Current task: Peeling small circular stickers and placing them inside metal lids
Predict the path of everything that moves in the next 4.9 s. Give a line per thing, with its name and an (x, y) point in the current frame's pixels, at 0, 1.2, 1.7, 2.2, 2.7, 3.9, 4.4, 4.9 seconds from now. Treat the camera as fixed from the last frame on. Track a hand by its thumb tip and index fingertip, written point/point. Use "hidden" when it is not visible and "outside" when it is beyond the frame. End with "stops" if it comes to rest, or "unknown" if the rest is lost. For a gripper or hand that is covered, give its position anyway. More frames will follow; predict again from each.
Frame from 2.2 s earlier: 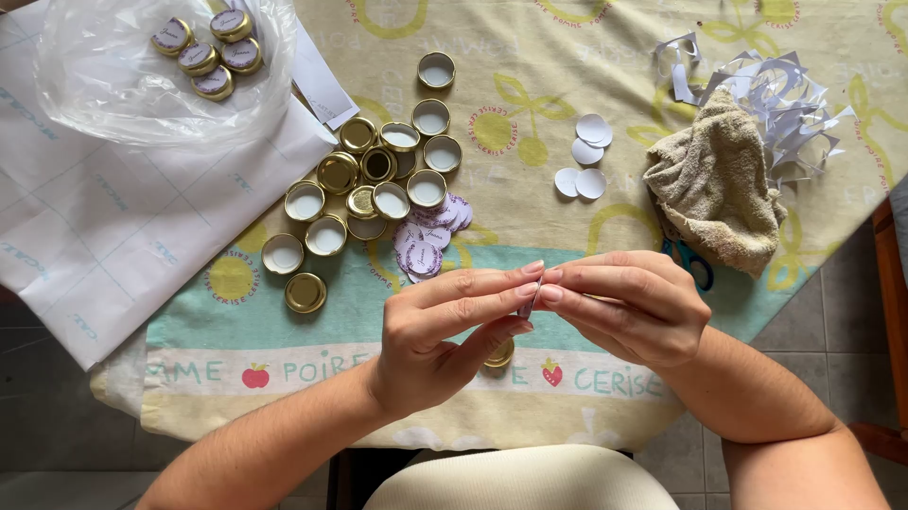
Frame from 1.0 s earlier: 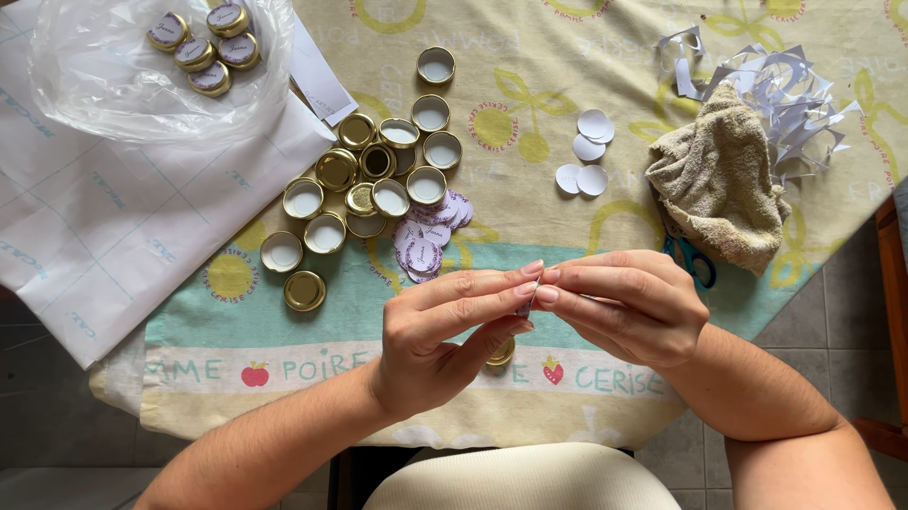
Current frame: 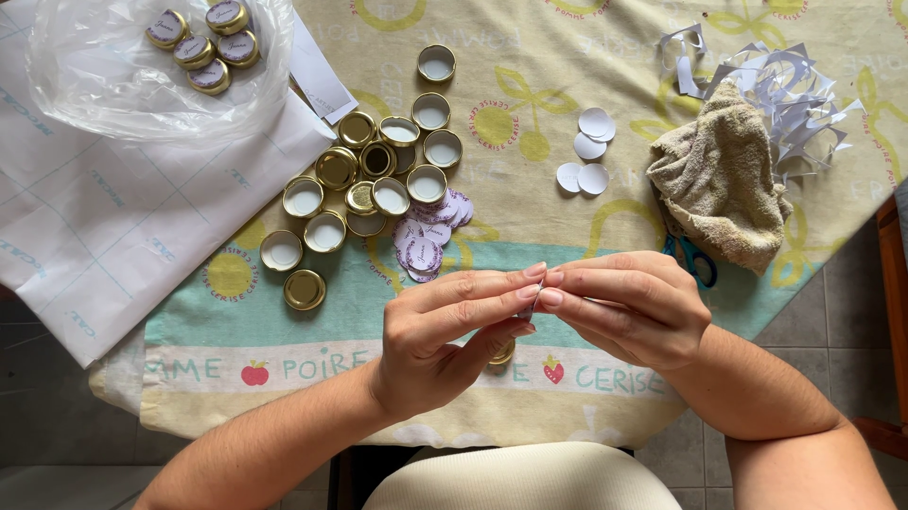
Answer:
right hand: (552, 284)/(546, 300) (554, 283)/(547, 302) (552, 286)/(549, 301) (555, 288)/(548, 304) (555, 292)/(547, 308) (561, 300)/(547, 314) stops

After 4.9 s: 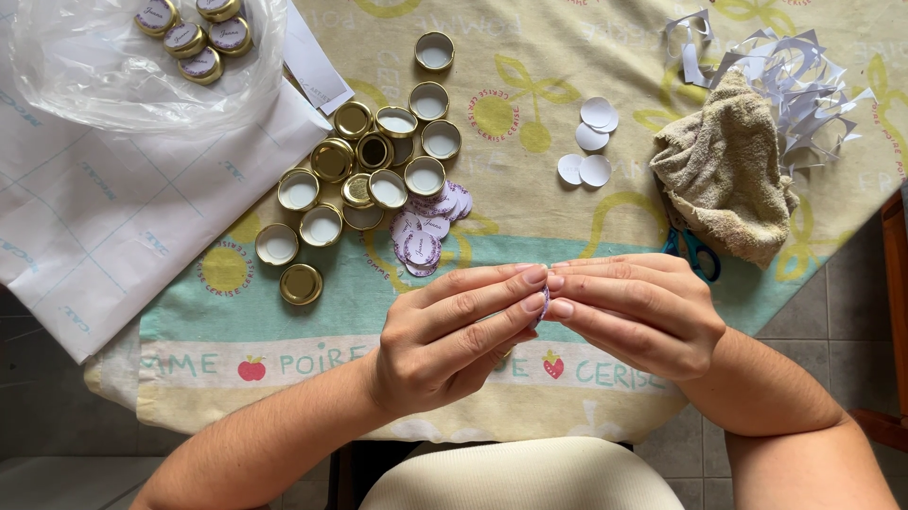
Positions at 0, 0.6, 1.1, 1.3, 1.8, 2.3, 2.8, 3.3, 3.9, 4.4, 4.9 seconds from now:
round purple-printed sticker: (545, 302) (543, 302) (519, 264) (515, 265) (538, 291) (541, 299) stops
left hand: (533, 325)/(549, 309) (532, 324)/(546, 308) (509, 291)/(523, 261) (496, 275)/(518, 252) (515, 316)/(533, 293) (521, 322)/(538, 298) stops
right hand: (562, 299)/(550, 311) (563, 301)/(549, 313) (549, 284)/(551, 291) (560, 267)/(568, 274) (553, 305)/(550, 290) (569, 320)/(551, 300) stops

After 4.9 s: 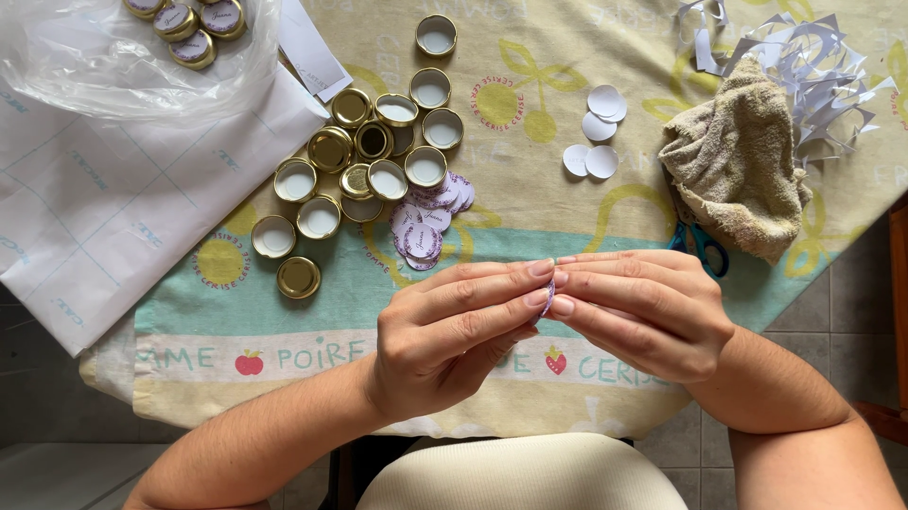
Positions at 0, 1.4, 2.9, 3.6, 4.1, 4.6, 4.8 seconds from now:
round purple-printed sticker: (548, 299) (549, 300) (544, 290) (536, 267) stops
left hand: (526, 324)/(544, 298) (525, 325)/(545, 298) (522, 318)/(541, 292) (508, 303)/(539, 276) stops
right hand: (574, 323)/(556, 302) (571, 319)/(561, 299) (553, 306)/(553, 294) (550, 277)/(540, 270) stops

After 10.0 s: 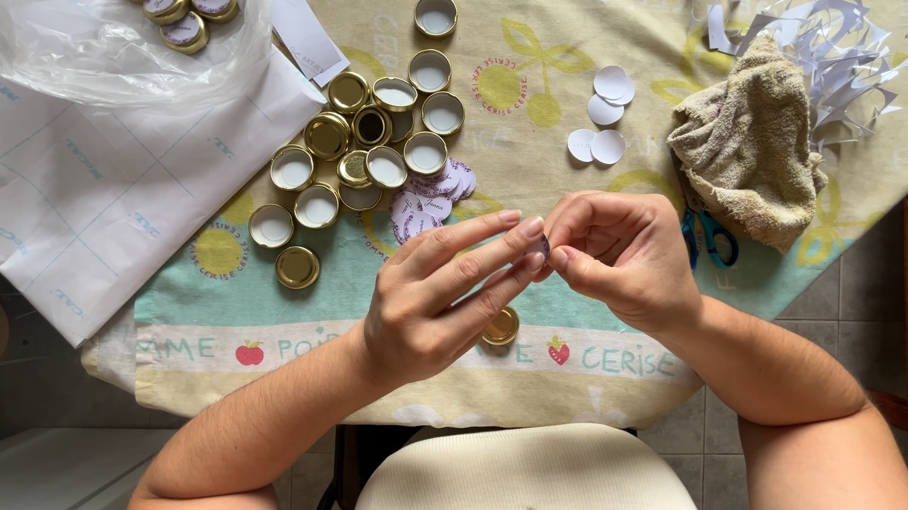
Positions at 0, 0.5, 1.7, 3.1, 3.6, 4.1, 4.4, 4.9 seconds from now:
round purple-printed sticker: (538, 249) (534, 243) (485, 194) (506, 348) (506, 350) (504, 332) stops
white round backing paper: hidden (540, 235) (577, 103) stops
left hand: (513, 283)/(538, 261) (522, 270)/(528, 255) (465, 204)/(466, 203) (490, 359)/(486, 363) (490, 364)/(491, 362) (495, 358)/(480, 309) (497, 357)/(482, 311) (498, 358)/(495, 333)
right hand: (548, 254)/(553, 262) (535, 251)/(544, 255) (504, 222)/(506, 236) (525, 338)/(524, 329) (526, 342)/(530, 341) (512, 336)/(515, 336) stops

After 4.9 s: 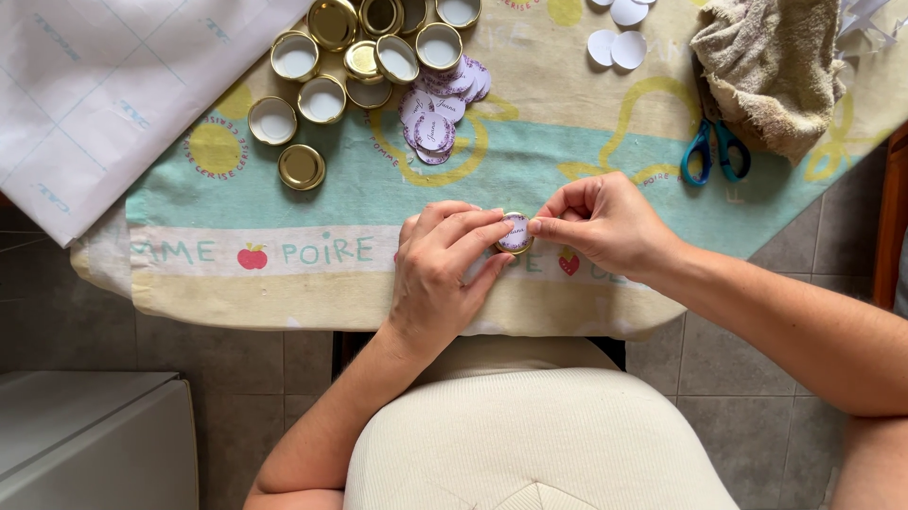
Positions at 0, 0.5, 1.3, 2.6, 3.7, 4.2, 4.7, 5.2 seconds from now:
round purple-printed sticker: (514, 231) (513, 232) (515, 231) (513, 232) (513, 233) (512, 236) (512, 233) (526, 187)
gold metal lid: (512, 234) (513, 235) (514, 233) (512, 233) (511, 235) (511, 236) (512, 235) (524, 187)
left hand: (512, 253)/(511, 225) (511, 251)/(515, 240) (510, 250)/(515, 237) (505, 254)/(493, 194) (505, 256)/(488, 191) (505, 257)/(486, 190) (505, 256)/(486, 190) (520, 205)/(504, 142)
right hand: (522, 236)/(533, 237) (523, 236)/(533, 237) (535, 227)/(540, 227) (515, 218)/(556, 210) (506, 229)/(558, 213) (496, 231)/(552, 218) (510, 226)/(567, 217) (527, 190)/(520, 180)

